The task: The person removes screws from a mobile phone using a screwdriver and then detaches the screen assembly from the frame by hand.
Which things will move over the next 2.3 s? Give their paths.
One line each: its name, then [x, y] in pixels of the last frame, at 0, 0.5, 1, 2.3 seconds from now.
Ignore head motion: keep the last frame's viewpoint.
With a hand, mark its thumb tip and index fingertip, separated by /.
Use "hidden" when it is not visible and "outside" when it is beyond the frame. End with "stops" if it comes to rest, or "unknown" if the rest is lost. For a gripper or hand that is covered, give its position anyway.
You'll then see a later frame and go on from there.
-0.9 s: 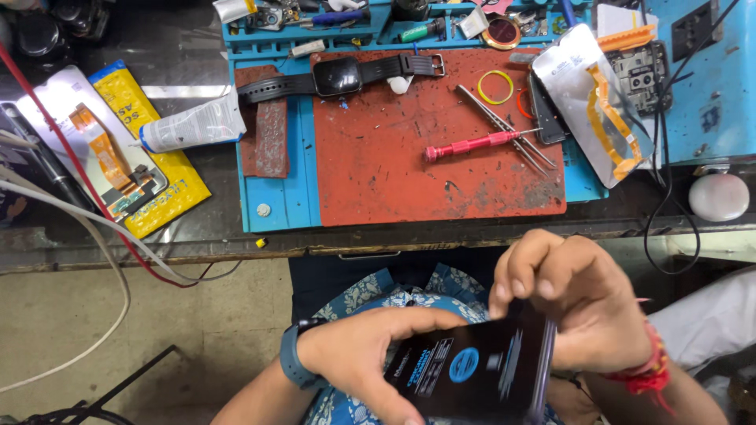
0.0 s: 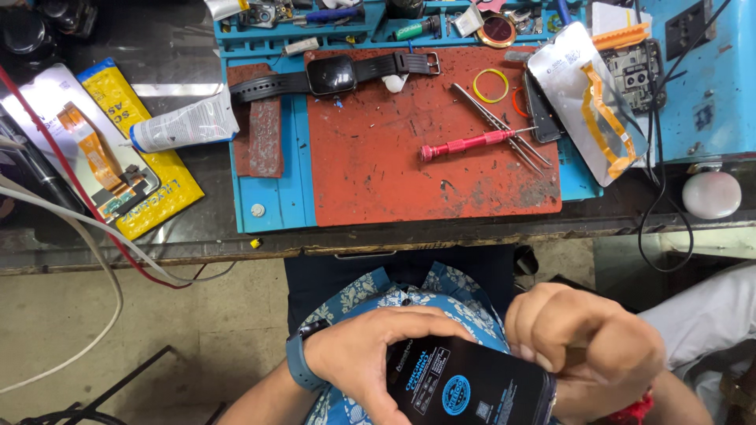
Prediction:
black smartphone with blue-printed screen film: [468, 384] [457, 357] [462, 330] [456, 272]
left hand: outside/[461, 345] [420, 416]/[452, 323] [432, 395]/[460, 317] [423, 268]/[446, 290]
right hand: [528, 406]/[596, 371] [537, 381]/[566, 357] [545, 383]/[568, 363] [481, 371]/[473, 336]

